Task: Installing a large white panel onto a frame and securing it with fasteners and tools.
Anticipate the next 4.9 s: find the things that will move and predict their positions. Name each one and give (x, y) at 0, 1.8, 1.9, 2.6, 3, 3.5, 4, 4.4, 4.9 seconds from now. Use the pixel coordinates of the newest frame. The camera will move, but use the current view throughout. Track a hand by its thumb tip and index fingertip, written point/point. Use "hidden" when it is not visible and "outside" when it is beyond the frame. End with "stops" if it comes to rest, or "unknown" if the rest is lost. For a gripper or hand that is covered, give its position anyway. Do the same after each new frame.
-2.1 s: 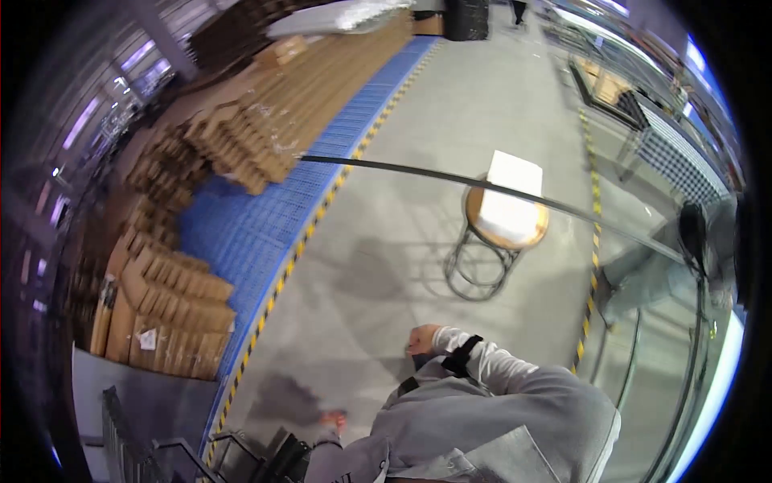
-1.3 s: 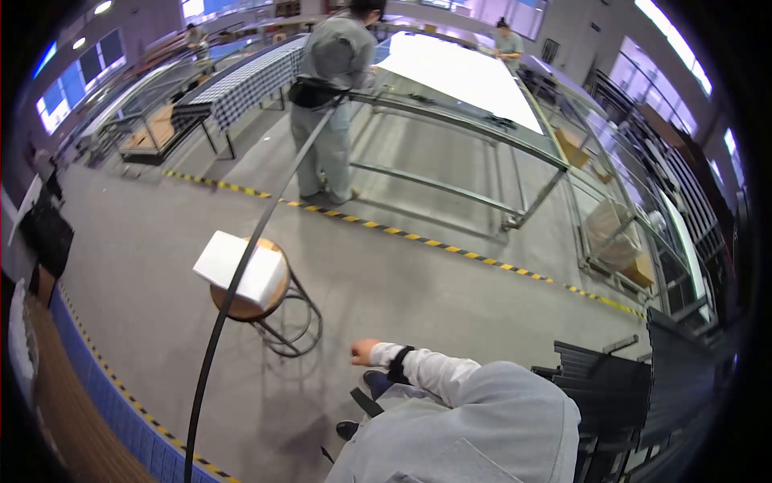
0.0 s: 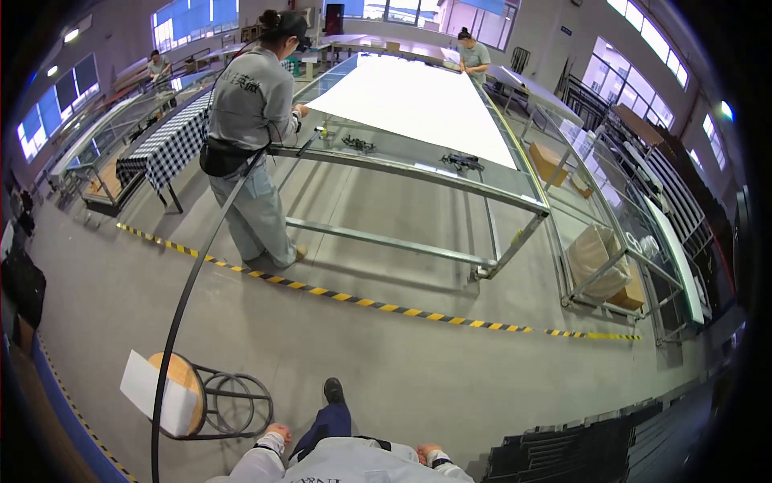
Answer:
long dark gray frame strip: (186, 292) (186, 292) (186, 292) (186, 292) (186, 292) (205, 435) (204, 410) (176, 425) (180, 400)
left hand: (285, 431)/(286, 431) (309, 400)/(312, 402) (310, 403)/(314, 405) outside outside outside unknown
right hand: (416, 449)/(415, 451) (400, 314)/(399, 314) (399, 312)/(398, 312) (289, 406)/(293, 407) outside outside outside outside outside

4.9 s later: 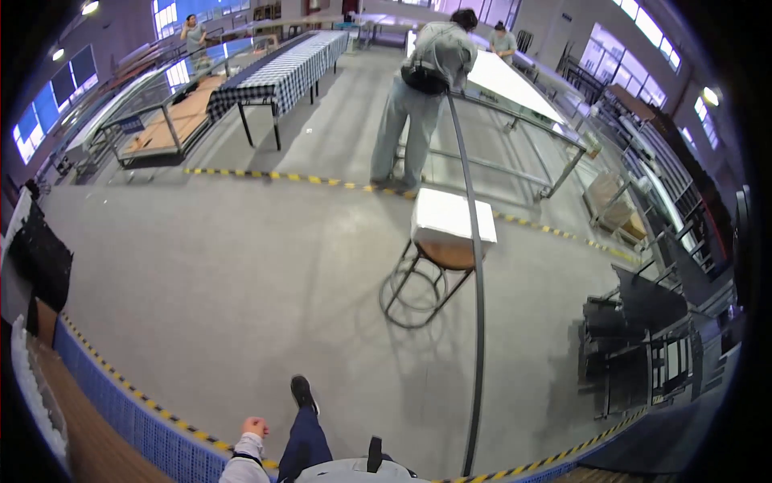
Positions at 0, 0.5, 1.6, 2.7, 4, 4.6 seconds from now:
long dark gray frame strip: (476, 242) (498, 236) (492, 152) (469, 111) (453, 117) (438, 89)
left hand: (262, 421)/(262, 420) (258, 318)/(259, 321) (280, 139)/(280, 141) (336, 87)/(336, 88) (364, 59)/(363, 60) (397, 48)/(398, 49)
right hand: (442, 443)/(431, 448) (392, 379)/(392, 386) (381, 182)/(380, 182) (451, 85)/(451, 97) (458, 109)/(456, 111) (440, 89)/(438, 93)

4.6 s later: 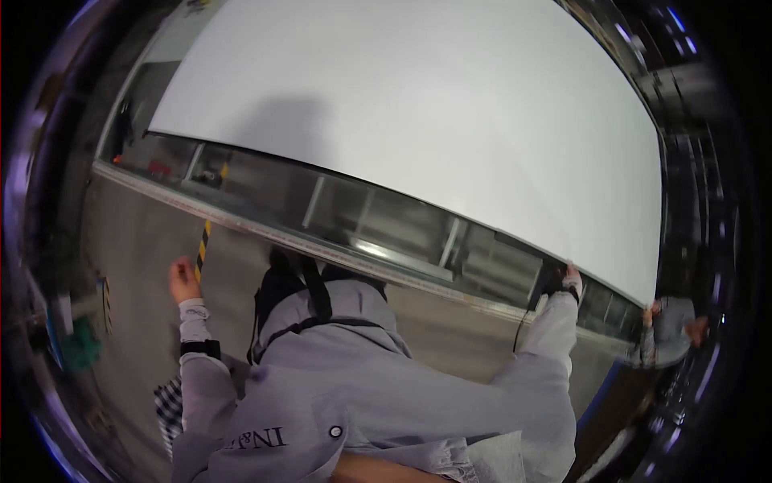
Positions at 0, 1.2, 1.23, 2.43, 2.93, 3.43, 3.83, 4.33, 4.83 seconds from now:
long dark gray frame strip: (600, 284) (600, 287) (592, 283) (553, 249) (538, 247) (499, 226) (402, 179) (378, 185) (339, 177)
left hand: (201, 257)/(200, 254) (191, 144)/(195, 135) (204, 134)/(209, 124) (388, 130)/(412, 123) (302, 84)/(325, 69) unknown
right hand: (591, 270)/(585, 269) (543, 255)/(538, 256) (540, 255)/(535, 256) (471, 229)/(466, 235) (468, 233)/(465, 239) (423, 219)/(417, 223) (313, 179)/(310, 191) (286, 174)/(289, 184) (279, 193)/(276, 203)

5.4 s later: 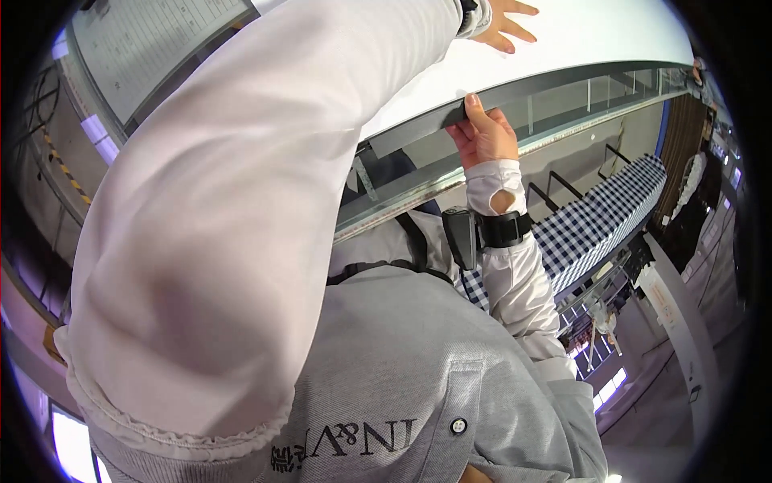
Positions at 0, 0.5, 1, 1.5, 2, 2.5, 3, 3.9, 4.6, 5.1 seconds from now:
long dark gray frame strip: (585, 71) (598, 73) (592, 71) (594, 69) (601, 76) (607, 75) (606, 62) (631, 82) (653, 86) (647, 75)
right hand: (472, 97)/(476, 111) (495, 90)/(489, 101) (594, 62)/(600, 66) (583, 64)/(589, 70) (586, 73)/(594, 80) (591, 73)/(596, 81) (582, 54)/(572, 71) (484, 73)/(490, 79) (453, 81)/(451, 64) (453, 67)/(453, 58)

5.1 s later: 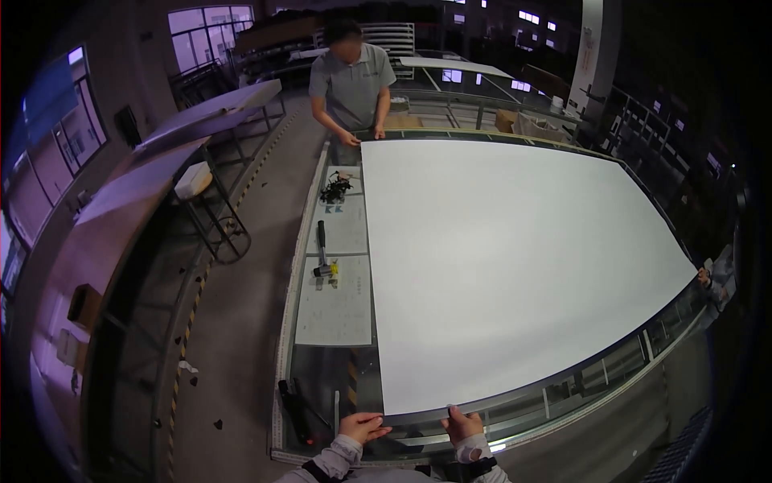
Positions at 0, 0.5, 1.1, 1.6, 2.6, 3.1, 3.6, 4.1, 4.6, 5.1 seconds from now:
long dark gray frame strip: (581, 366) (580, 362) (571, 362) (569, 374) (535, 366) (528, 368) (537, 369) (542, 372) (574, 363) (593, 349)
mallet with yellow and black head: (322, 252) (322, 252) (322, 252) (322, 252) (322, 425) (331, 428) (332, 416) (321, 424) (256, 396) (197, 405)
left hand: (377, 420)/(381, 416) (361, 420)/(378, 423) (380, 408)/(386, 410) (313, 284)/(325, 267) (316, 425)/(325, 433) (337, 424)/(348, 429) (334, 413)/(342, 420) (326, 420)/(327, 425) (264, 404)/(256, 388) (207, 407)/(196, 393)
right hand: (453, 408)/(455, 404) (450, 406)/(450, 404) (469, 396)/(469, 395) (473, 410)/(471, 413) (455, 386)/(452, 389) (441, 382)/(436, 384) (444, 383)/(438, 384) (437, 388)/(431, 391) (453, 390)/(458, 394) (284, 414)/(290, 406)

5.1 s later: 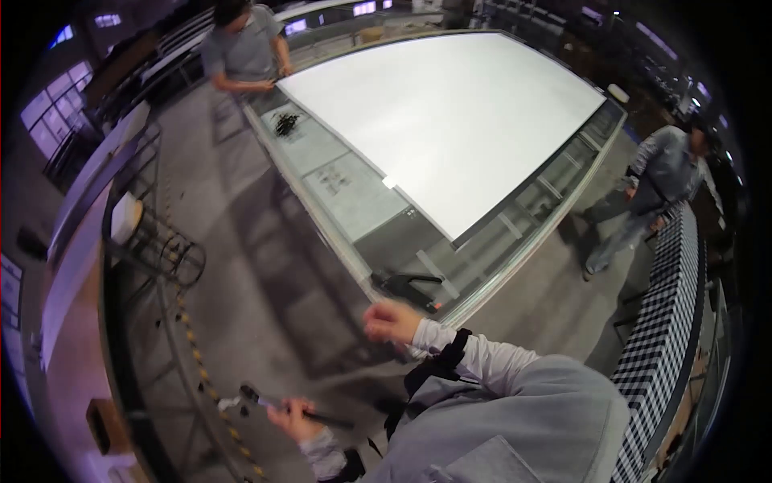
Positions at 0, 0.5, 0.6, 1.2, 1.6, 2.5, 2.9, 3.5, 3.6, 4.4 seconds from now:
mallet with yellow and black head: (283, 407) (328, 307) (333, 286) (358, 218) (342, 196) (322, 189) stops
left hand: (295, 399)/(273, 397) (310, 365)/(305, 352) (284, 362)/(281, 355) (239, 367)/(241, 367) (249, 303)/(250, 304) (342, 220)/(350, 208) (335, 199)/(342, 188) (292, 131)/(289, 126) stops
right hand: (376, 331)/(372, 323) (338, 339)/(344, 342) (339, 315)/(347, 317) (355, 238)/(371, 231) (347, 249)/(353, 228) (326, 251)/(337, 224) (376, 251)/(378, 248) (394, 254)/(397, 254) (396, 253)/(398, 253) (372, 235)/(380, 236)

